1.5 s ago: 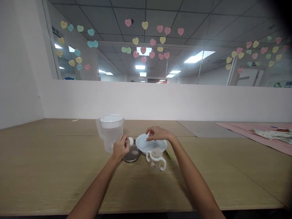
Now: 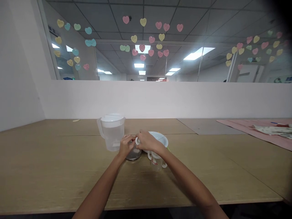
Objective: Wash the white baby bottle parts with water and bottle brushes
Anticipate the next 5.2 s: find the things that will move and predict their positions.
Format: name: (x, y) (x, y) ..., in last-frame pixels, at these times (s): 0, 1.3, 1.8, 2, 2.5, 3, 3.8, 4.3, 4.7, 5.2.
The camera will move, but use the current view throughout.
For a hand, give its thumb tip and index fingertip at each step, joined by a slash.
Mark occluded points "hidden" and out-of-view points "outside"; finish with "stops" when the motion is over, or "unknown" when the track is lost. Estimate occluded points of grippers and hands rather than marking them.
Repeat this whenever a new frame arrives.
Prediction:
white bottle collar with nipple and straw: (137, 141) (154, 148) (154, 149) (154, 149) (154, 148) stops
left hand: (135, 140)/(136, 142) (156, 160)/(151, 142) (155, 160)/(151, 144) (155, 161)/(150, 146) (156, 159)/(154, 146) (157, 161)/(152, 145) (156, 160)/(151, 142) (157, 159)/(152, 144) (156, 160)/(152, 146) (139, 141)/(139, 136)
right hand: (137, 146)/(137, 142) (155, 151)/(153, 143) (159, 147)/(156, 146) (161, 151)/(158, 151) (156, 152)/(157, 142) (159, 148)/(157, 144) (155, 150)/(153, 142) (154, 152)/(157, 147) stops

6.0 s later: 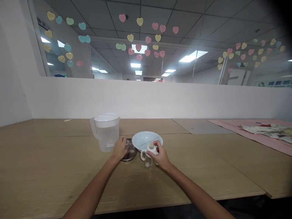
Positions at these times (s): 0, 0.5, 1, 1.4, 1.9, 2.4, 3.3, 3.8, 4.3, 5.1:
clear dome bottle cap: (127, 145) (149, 144) (150, 146) (150, 146) (151, 146) (150, 147) (154, 146) (168, 138) (156, 143) hidden
left hand: (129, 145)/(128, 136) (151, 147)/(149, 136) (149, 151)/(149, 140) (146, 149)/(147, 142) (146, 149)/(148, 141) (143, 150)/(135, 134) (153, 158)/(150, 141) stops
right hand: (148, 152)/(153, 146) (148, 154)/(153, 148) (147, 157)/(152, 140) (148, 156)/(150, 140) (148, 155)/(151, 140) (159, 146)/(159, 138) (154, 148)/(155, 140) (165, 143)/(171, 134) (161, 149)/(154, 140) (156, 148)/(151, 146)

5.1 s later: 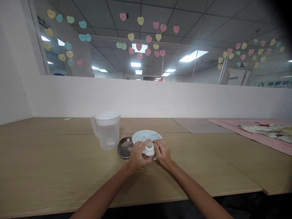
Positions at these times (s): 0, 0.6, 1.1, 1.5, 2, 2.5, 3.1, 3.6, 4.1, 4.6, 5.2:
left hand: (151, 155)/(151, 141) (151, 156)/(151, 142) (150, 156)/(150, 142) (150, 156)/(151, 143) (150, 156)/(151, 143) (150, 155)/(151, 144) (150, 156)/(151, 144) (150, 158)/(148, 138) stops
right hand: (155, 145)/(151, 144) (154, 148)/(150, 145) (154, 148)/(150, 145) (154, 148)/(150, 145) (154, 148)/(150, 145) (154, 148)/(150, 145) (155, 148)/(150, 145) (148, 153)/(151, 145) (153, 148)/(149, 143) (157, 144)/(155, 135) (150, 148)/(150, 138)

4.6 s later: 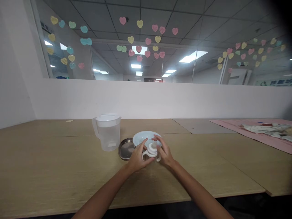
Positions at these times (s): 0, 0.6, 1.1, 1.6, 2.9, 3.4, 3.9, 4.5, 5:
white bottle collar with nipple and straw: (153, 148) (153, 143) (166, 132) (166, 135) (161, 139) (159, 141) (157, 143) (149, 143) (149, 143)
translucent pitcher with white lid: (109, 132) (109, 132) (109, 132) (109, 132) (109, 132) (109, 132) (109, 132) (110, 130) (122, 129)
left hand: (153, 158)/(147, 138) (152, 156)/(147, 139) (153, 157)/(149, 140) (153, 158)/(150, 143) (154, 158)/(152, 145) (154, 158)/(152, 146) (148, 153)/(145, 138) (117, 133)/(99, 130) (127, 138)/(114, 126)
right hand: (157, 145)/(155, 135) (150, 149)/(150, 139) (166, 135)/(168, 131) (165, 135)/(168, 133) (158, 141)/(163, 137) (156, 142)/(158, 138) (155, 144)/(158, 139) (159, 142)/(157, 147) (156, 146)/(160, 154)

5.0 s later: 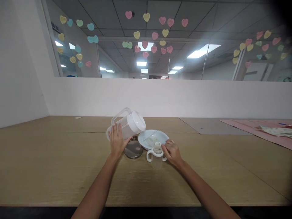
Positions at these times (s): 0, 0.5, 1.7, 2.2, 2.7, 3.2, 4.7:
translucent pitcher with white lid: (127, 127) (129, 128) hidden (130, 130) (130, 127) (139, 132) (113, 129)
right hand: (162, 146)/(166, 154) (163, 145)/(167, 153) (164, 145)/(167, 153) (164, 145)/(167, 153) (164, 145)/(167, 153) (164, 145)/(167, 153) (171, 147)/(171, 150)

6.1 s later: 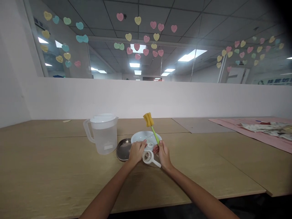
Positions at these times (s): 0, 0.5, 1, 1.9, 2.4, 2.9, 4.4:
yellow sponge brush with green handle: (153, 129) (153, 129) (159, 126) (159, 127) (159, 126) (165, 125) (153, 138)
left hand: (146, 141)/(148, 147) (145, 139)/(148, 139) (141, 141)/(144, 139) (143, 143)/(147, 143) (148, 144)/(149, 147) (150, 141)/(151, 143) (139, 137)/(140, 137)
right hand: (161, 141)/(156, 146) (160, 141)/(157, 148) (165, 138)/(163, 144) (166, 138)/(164, 144) (167, 137)/(165, 144) (170, 136)/(166, 140) (160, 140)/(160, 143)

